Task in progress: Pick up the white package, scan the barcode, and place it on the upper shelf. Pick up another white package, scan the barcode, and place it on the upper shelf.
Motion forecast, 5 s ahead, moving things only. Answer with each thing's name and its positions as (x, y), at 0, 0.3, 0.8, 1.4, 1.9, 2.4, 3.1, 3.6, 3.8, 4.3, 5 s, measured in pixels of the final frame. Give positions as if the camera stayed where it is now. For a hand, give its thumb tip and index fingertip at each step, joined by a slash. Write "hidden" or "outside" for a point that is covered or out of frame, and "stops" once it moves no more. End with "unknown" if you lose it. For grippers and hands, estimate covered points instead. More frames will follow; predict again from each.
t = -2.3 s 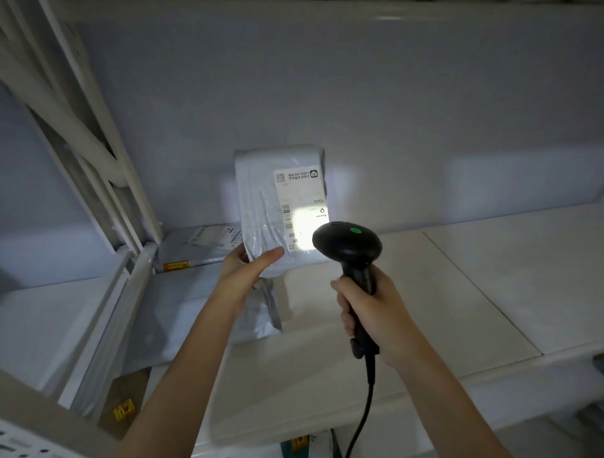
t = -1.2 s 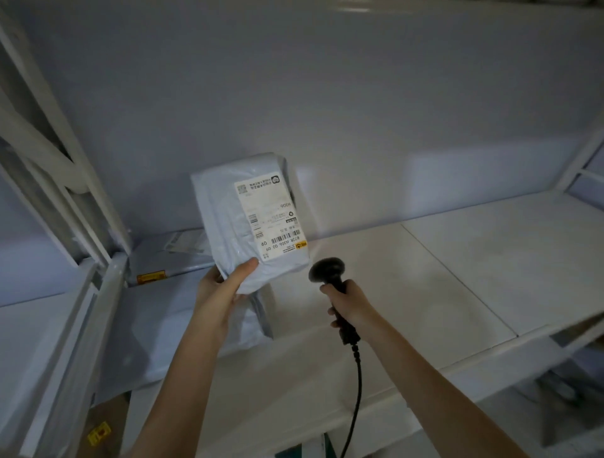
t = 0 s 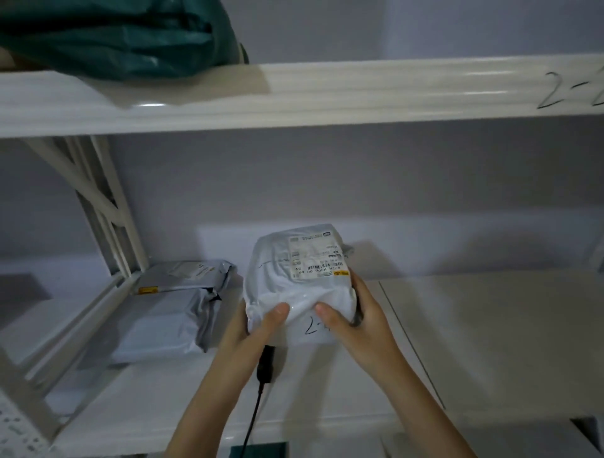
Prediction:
bulky white package marked 2-4-6: (300, 279) (325, 292) hidden outside outside outside hidden hidden hidden hidden hidden
large flat white mailer package: (156, 326) (156, 326) (156, 326) (156, 326) (156, 326) (156, 326) (156, 326) (154, 325) (161, 323) (162, 313) (194, 292)
left hand: (286, 305)/(276, 288) (302, 325)/(288, 296) unknown
right hand: (313, 305)/(326, 262) (352, 326)/(368, 259) unknown

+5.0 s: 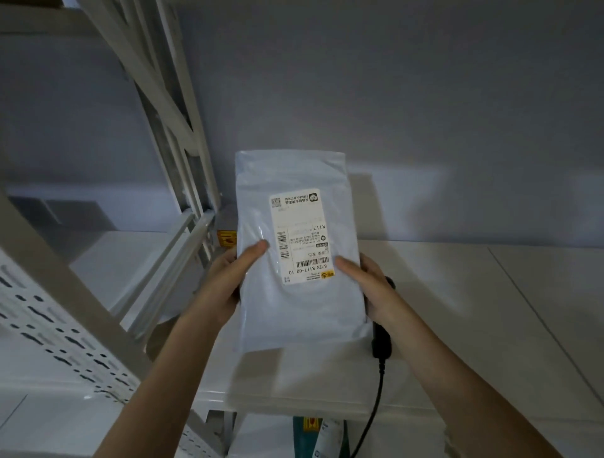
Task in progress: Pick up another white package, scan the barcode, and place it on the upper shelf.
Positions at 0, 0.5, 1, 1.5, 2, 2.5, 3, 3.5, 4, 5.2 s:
black handheld barcode scanner: (381, 335) (381, 335) (383, 321) (423, 282) (398, 279) (425, 270) (393, 301) (402, 337) stops
large flat white mailer package: (297, 247) (344, 237) (337, 223) (329, 210) (335, 216) (331, 216) (348, 231) (385, 247) outside hidden
left hand: (269, 244)/(275, 240) (310, 280)/(306, 260) (307, 266)/(302, 247) (306, 258)/(300, 235) (319, 261)/(306, 240) (311, 261)/(302, 240) (319, 275)/(307, 253) (336, 274)/(318, 239) (474, 350)/(462, 277) unknown
right hand: (332, 261)/(325, 253) (374, 240)/(359, 242) (365, 300)/(377, 313) (401, 283)/(401, 284) (378, 285)/(385, 296) (408, 269)/(409, 274) (380, 306)/(385, 294) (436, 298)/(426, 242) (596, 385)/outside unknown

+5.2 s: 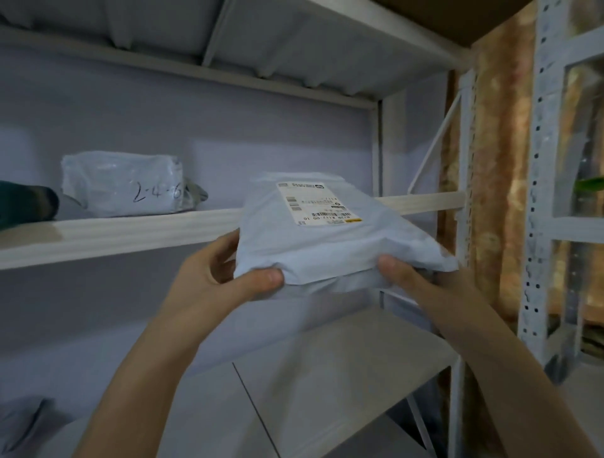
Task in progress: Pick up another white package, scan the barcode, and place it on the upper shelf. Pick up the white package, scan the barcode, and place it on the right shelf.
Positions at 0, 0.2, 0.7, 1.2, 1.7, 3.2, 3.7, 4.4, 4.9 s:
large flat white mailer package: (330, 234) (312, 206) (286, 195) (288, 191) (278, 192) hidden hidden hidden hidden
crumpled white package with slanted label: (24, 423) (24, 423) (24, 423) (24, 423) (24, 423) (24, 423) outside outside outside
left hand: (281, 290)/(273, 229) (272, 232)/(267, 204) (254, 188)/(255, 189) (261, 188)/(240, 169) (274, 207)/(260, 181) outside outside outside outside
right hand: (384, 264)/(377, 225) (355, 220)/(349, 201) (309, 189)/(306, 188) (315, 192)/(323, 159) (282, 211)/(284, 183) outside outside (4, 437)/(19, 433) (32, 435)/(53, 423)

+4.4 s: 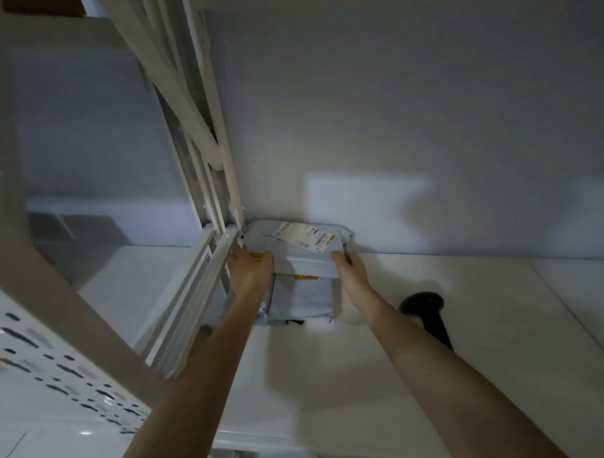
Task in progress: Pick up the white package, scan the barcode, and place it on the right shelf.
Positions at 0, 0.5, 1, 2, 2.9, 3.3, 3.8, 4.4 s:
black handheld barcode scanner: (430, 319) (430, 319) (430, 319) (479, 336) (535, 326) (532, 327) (521, 328) (478, 315)
crumpled white package with slanted label: (294, 248) (322, 266) (384, 312) (394, 283) (400, 267) (400, 270) (394, 271) (361, 278)
left hand: (266, 252)/(236, 240) (272, 262)/(255, 255) (386, 297)/(379, 295) (396, 298)/(383, 288) (429, 305)/(404, 291) (428, 308)/(408, 295) (421, 308)/(398, 293) (371, 298)/(354, 289)
right hand: (333, 254)/(335, 251) (370, 270)/(379, 264) (467, 284)/(464, 268) (447, 323)/(450, 332) (483, 316)/(488, 328) (477, 318)/(485, 332) (472, 320)/(480, 335) (453, 307)/(456, 314)

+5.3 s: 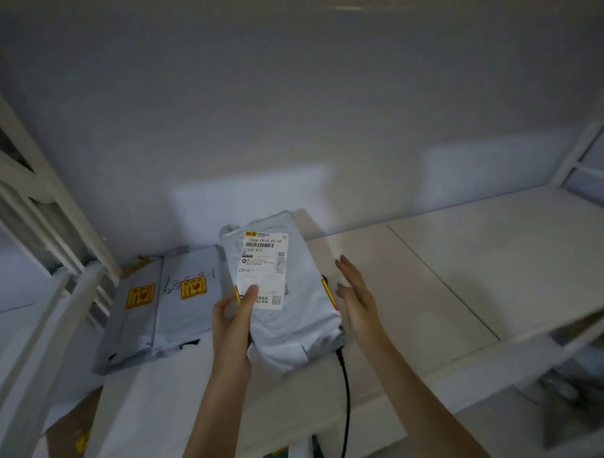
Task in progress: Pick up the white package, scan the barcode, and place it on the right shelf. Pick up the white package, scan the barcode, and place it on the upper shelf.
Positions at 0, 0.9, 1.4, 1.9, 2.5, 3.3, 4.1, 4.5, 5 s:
crumpled white package with slanted label: (281, 288) outside outside hidden outside outside outside hidden hidden
left hand: (255, 288)/(244, 290) outside unknown
right hand: (337, 288)/(333, 263) outside unknown

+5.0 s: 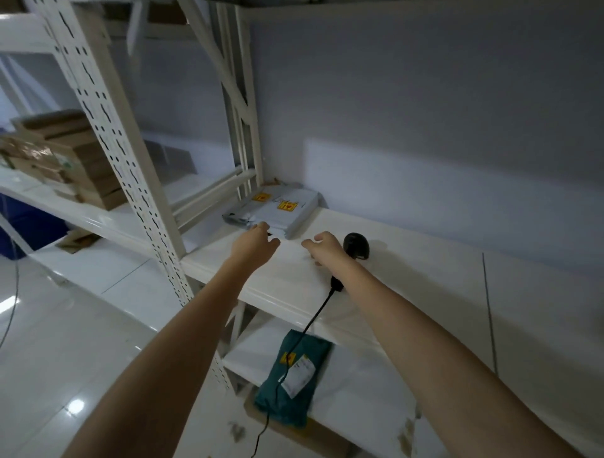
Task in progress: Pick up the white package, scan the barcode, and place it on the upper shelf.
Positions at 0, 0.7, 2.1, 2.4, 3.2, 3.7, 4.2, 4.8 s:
black handheld barcode scanner: (353, 253) (353, 253) (353, 253) (353, 253) (353, 253) (353, 253) (350, 257) (313, 212)
white package with fragile stickers and handwriting: (288, 210) (285, 209) (300, 203) (310, 204) (313, 207) (320, 209) (318, 212) (315, 216)
left hand: (275, 238)/(265, 225) (254, 216)/(237, 206) (276, 196)/(271, 197) (285, 201)/(283, 195) (295, 190)/(293, 188) (286, 220)/(291, 216) (283, 222)/(289, 216) (289, 229)/(291, 222)
right hand: (303, 239)/(313, 238) (288, 217)/(292, 222) (295, 215)/(300, 219) (302, 216)/(320, 215) (311, 209)/(335, 215) (310, 223)/(322, 219) (333, 250)/(346, 261) (303, 212)/(303, 215)

